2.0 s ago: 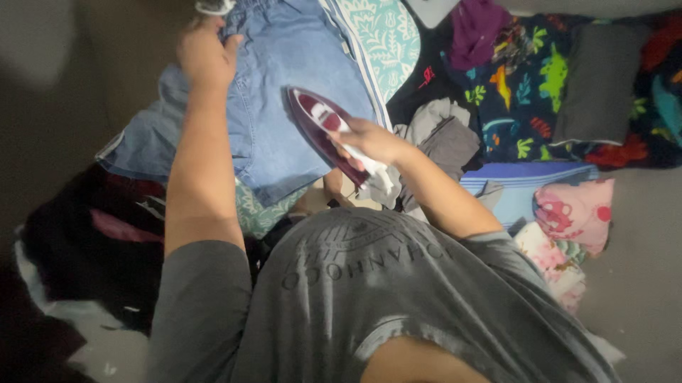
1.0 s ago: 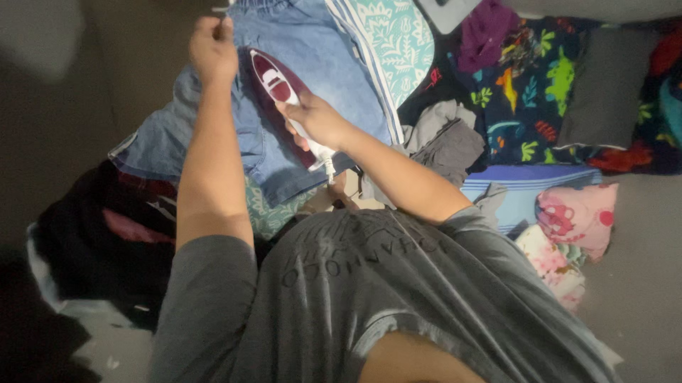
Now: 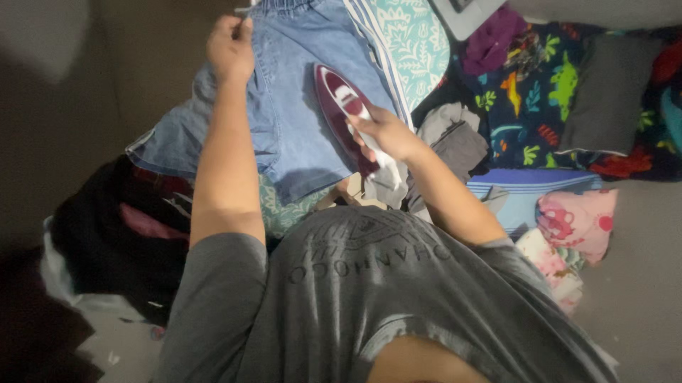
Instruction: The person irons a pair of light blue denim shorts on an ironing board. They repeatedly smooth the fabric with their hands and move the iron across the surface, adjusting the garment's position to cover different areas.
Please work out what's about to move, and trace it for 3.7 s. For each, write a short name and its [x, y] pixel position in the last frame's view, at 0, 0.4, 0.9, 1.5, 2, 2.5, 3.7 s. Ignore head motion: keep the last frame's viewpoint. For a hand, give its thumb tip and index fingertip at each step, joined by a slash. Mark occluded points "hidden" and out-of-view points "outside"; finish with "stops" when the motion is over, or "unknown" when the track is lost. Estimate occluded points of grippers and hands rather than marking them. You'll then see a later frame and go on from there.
maroon and white clothes iron: [352, 119] [333, 94] [303, 81] [387, 93] [387, 71] [385, 9] [427, 77]
light blue denim shorts: [275, 106] [274, 109] [269, 105] [291, 93] [299, 73] [291, 78] [285, 74]
left hand: [249, 21]/[239, 25] [249, 20]/[240, 23] [241, 22]/[238, 24] [315, 6]/outside outside outside [352, 21]/outside
right hand: [350, 116]/[346, 119] [312, 85]/[315, 98] [286, 69]/[294, 85] [373, 107]/[368, 114] [371, 111]/[367, 122] [357, 62]/[351, 72] [411, 128]/[419, 111]

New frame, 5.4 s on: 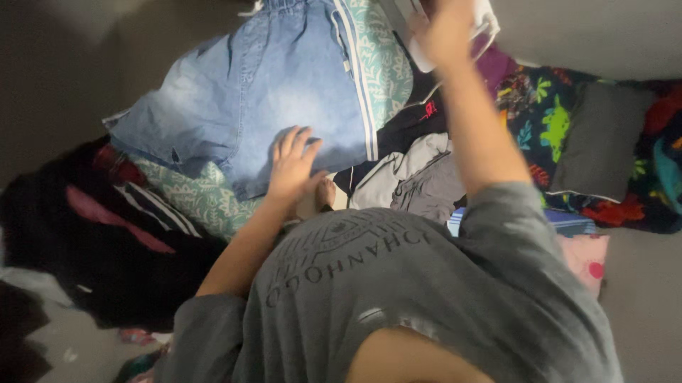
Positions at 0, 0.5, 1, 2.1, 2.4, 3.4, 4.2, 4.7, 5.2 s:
maroon and white clothes iron: [453, 27] [395, 40] [395, 40] [395, 40] [395, 40] [395, 40] [395, 40] hidden hidden
light blue denim shorts: [261, 101] [251, 108] [270, 55] [250, 96] [250, 99] [253, 99] [253, 96] [244, 78] [251, 61]
left hand: [321, 173]/[317, 141] [310, 167]/[310, 133] [318, 91]/[322, 84] [232, 174]/[233, 171] [206, 126]/[189, 123] [232, 155]/[206, 126] [251, 181]/[230, 150] [339, 136]/[337, 96] [366, 123]/[362, 92]
right hand: [399, 38]/[413, 14] [331, 54]/[324, 55] outside [332, 79]/[337, 70] [328, 83]/[332, 85] [353, 90]/[339, 68] [353, 98]/[346, 87] [360, 84]/[360, 72] unknown

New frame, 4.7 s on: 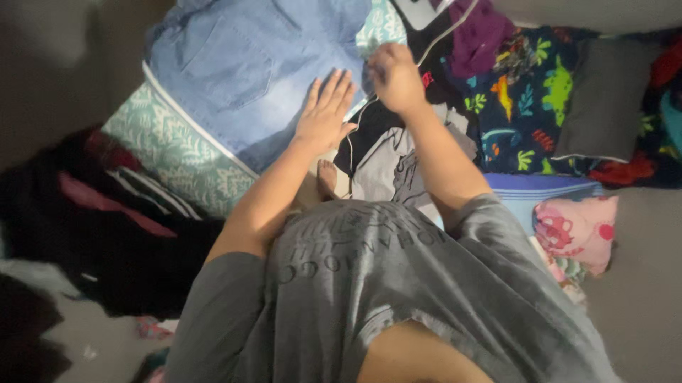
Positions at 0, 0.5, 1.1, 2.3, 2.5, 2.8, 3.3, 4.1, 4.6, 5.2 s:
maroon and white clothes iron: hidden hidden outside [250, 267] [216, 278] [183, 273] [164, 254] [231, 202] [222, 164] [259, 150]
light blue denim shorts: [256, 69] [262, 50] [262, 50] [286, 106] [286, 99] [289, 98] [285, 96] [259, 106] [246, 102] [244, 99]
left hand: [354, 127]/[352, 84] [382, 111]/[377, 79] [351, 98]/[358, 82] [227, 150]/[208, 145] [216, 139]/[212, 142] [214, 139]/[210, 143] [211, 139]/[207, 144] [208, 139]/[201, 145] [217, 140]/[200, 141] [217, 142]/[185, 138]

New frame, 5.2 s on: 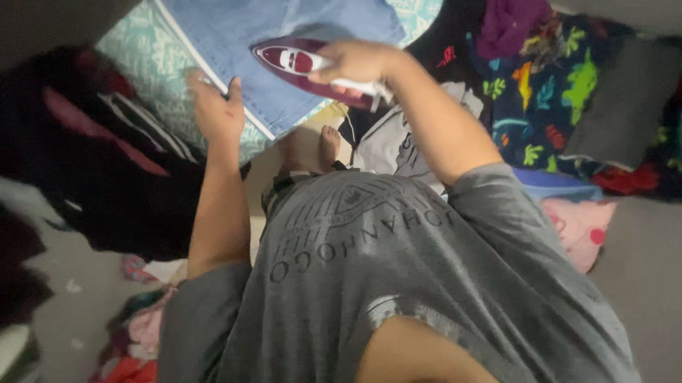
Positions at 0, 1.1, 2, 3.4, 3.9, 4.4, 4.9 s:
maroon and white clothes iron: [314, 70] [358, 67] [374, 82] [362, 40] [368, 33] [381, 40] [348, 39]
light blue denim shorts: [272, 37] [243, 4] outside outside outside outside outside
left hand: [237, 81]/[203, 70] [298, 60]/[297, 33] outside outside stops
right hand: [313, 81]/[317, 74] [358, 65]/[356, 60] [372, 85]/[368, 95] [360, 39]/[354, 50] [366, 24]/[362, 36] [381, 33]/[374, 40] [340, 29]/[338, 39]

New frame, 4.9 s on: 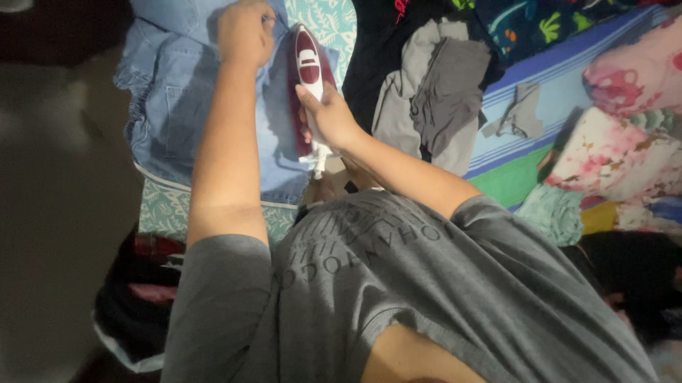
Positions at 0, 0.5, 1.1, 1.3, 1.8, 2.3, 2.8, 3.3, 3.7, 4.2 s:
maroon and white clothes iron: [311, 90] [312, 60] [351, 80] [360, 83] [375, 92] [349, 108] [339, 31] [350, 17] [345, 22] [343, 28]
light blue denim shorts: [211, 94] [212, 92] [214, 97] [230, 116] stops
left hand: [271, 23]/[270, 17] [268, 24]/[268, 19] [262, 23]/[260, 18] [287, 48]/[280, 24] [331, 92]/[310, 51] [296, 90]/[270, 58] [318, 105]/[263, 72] [312, 137]/[255, 109] stops
right hand: [299, 89]/[303, 96] [301, 46]/[305, 62] [348, 73]/[351, 83] [357, 85]/[359, 93] [375, 93]/[373, 96] [344, 112]/[344, 106] [360, 36]/[350, 20] [368, 12]/outside [360, 21]/outside [363, 22]/[360, 6]

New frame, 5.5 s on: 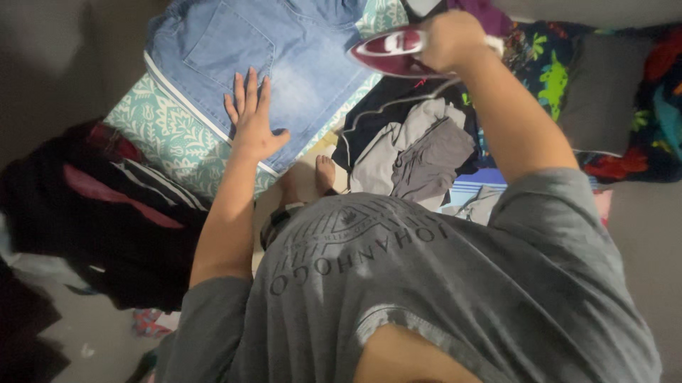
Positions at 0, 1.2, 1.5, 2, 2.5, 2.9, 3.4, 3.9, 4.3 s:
maroon and white clothes iron: [407, 53] [374, 94] [375, 77] [421, 91] [437, 104] [427, 96] [315, 122] [284, 117] [277, 109]
light blue denim shorts: [261, 59] [261, 59] [261, 59] [261, 59] [261, 59] [261, 59] [272, 67] [272, 49] [284, 46]
left hand: [287, 135]/[265, 78] [341, 30]/[345, 20] [339, 29]/[346, 15] [366, 86]/[358, 40] [365, 94]/[366, 59] [337, 143]/[329, 110] [220, 83]/[175, 80] [211, 67]/[207, 72] [222, 61]/[198, 63]
right hand: [425, 55]/[426, 40] [372, 96]/[376, 91] [373, 84]/[380, 79] [422, 91]/[422, 96] [440, 108]/[436, 111] [429, 106]/[429, 106] [318, 134]/[320, 115] [285, 129]/[303, 116] [272, 119]/[291, 106]

